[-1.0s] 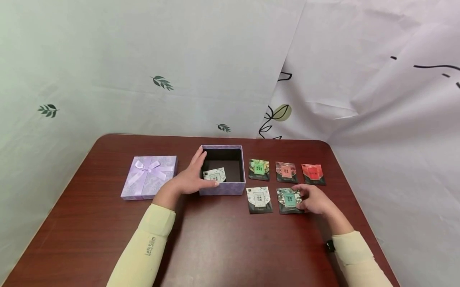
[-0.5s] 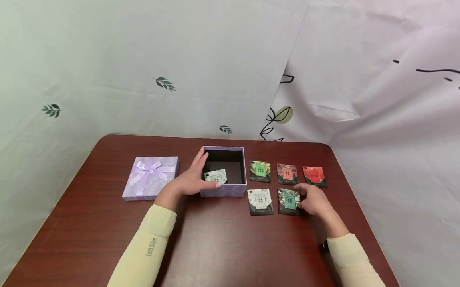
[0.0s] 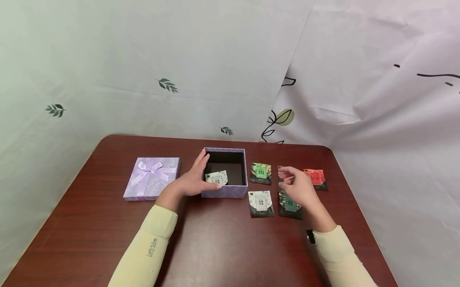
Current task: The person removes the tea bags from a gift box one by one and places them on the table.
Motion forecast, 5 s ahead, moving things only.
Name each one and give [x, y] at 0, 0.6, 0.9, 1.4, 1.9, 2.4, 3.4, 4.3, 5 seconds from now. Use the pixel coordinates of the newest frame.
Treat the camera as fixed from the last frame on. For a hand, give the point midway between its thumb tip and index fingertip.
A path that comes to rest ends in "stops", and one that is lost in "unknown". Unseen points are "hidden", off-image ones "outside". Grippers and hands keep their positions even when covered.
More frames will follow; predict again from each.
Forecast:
white and black tea bag packet: [216, 179] [216, 179] [216, 179] [216, 179] [216, 180] [216, 179] [213, 177] [224, 173] [248, 172]
right hand: [278, 179] [252, 169] [237, 169] [221, 174] [217, 178] [219, 183] [212, 177] [225, 172] [251, 173]

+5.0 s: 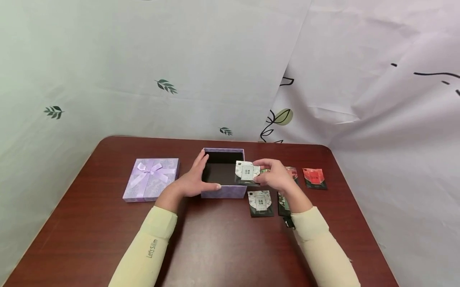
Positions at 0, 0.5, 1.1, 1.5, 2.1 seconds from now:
white and black tea bag packet: [247, 172] [265, 180] [295, 196] [313, 204] [318, 208]
right hand: [250, 173] [269, 180] [301, 195] [318, 204] [325, 209]

